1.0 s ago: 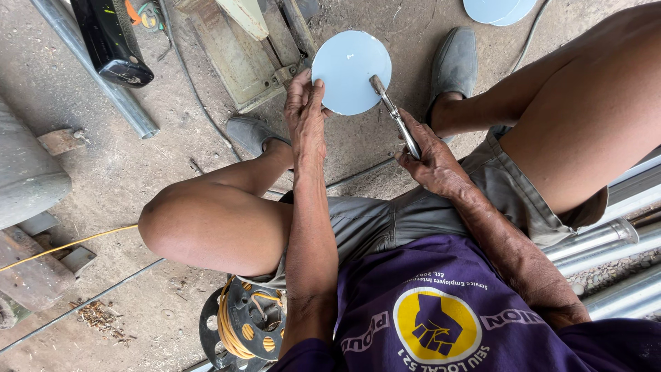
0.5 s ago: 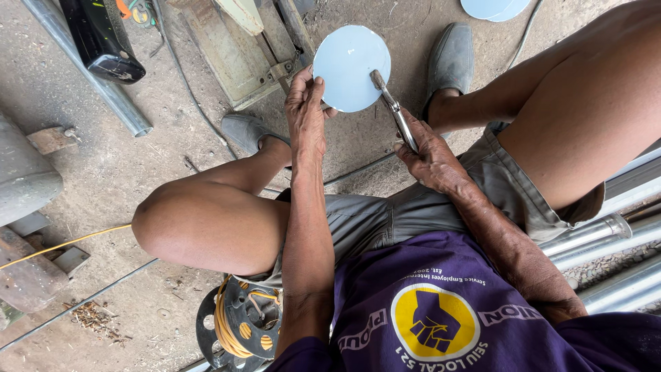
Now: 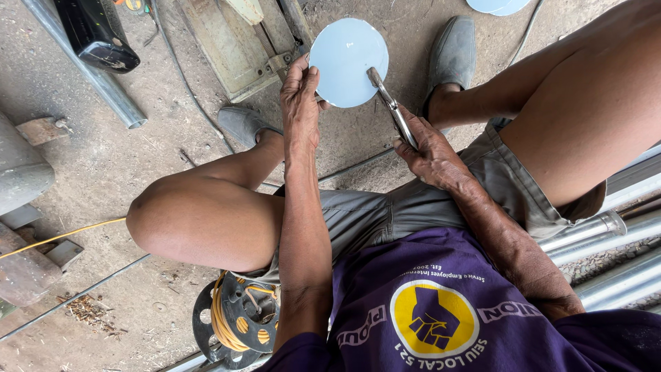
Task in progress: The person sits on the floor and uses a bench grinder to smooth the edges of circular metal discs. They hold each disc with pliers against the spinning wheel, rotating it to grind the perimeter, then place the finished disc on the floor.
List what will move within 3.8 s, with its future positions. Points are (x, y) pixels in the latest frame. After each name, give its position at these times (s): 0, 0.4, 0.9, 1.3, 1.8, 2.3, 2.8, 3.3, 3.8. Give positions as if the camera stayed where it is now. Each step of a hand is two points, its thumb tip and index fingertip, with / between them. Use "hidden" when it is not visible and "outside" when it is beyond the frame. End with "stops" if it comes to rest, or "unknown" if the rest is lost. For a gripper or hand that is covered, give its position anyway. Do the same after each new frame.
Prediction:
light blue metal disc: (348, 63) (350, 68) (355, 64) (359, 57) (384, 25) outside outside outside outside
steel locking pliers: (393, 107) (391, 110) (392, 105) (396, 102) (413, 81) (440, 58) outside outside outside
left hand: (314, 68)/(317, 55) (316, 70)/(320, 58) (312, 73)/(316, 60) (314, 77)/(313, 63) (330, 81)/(328, 74) (244, 74)/(229, 44) outside outside outside
right hand: (393, 144)/(395, 105) (391, 145)/(392, 106) (393, 141)/(400, 110) (391, 138)/(403, 120) (399, 120)/(408, 118) (422, 94)/(433, 89) outside outside outside

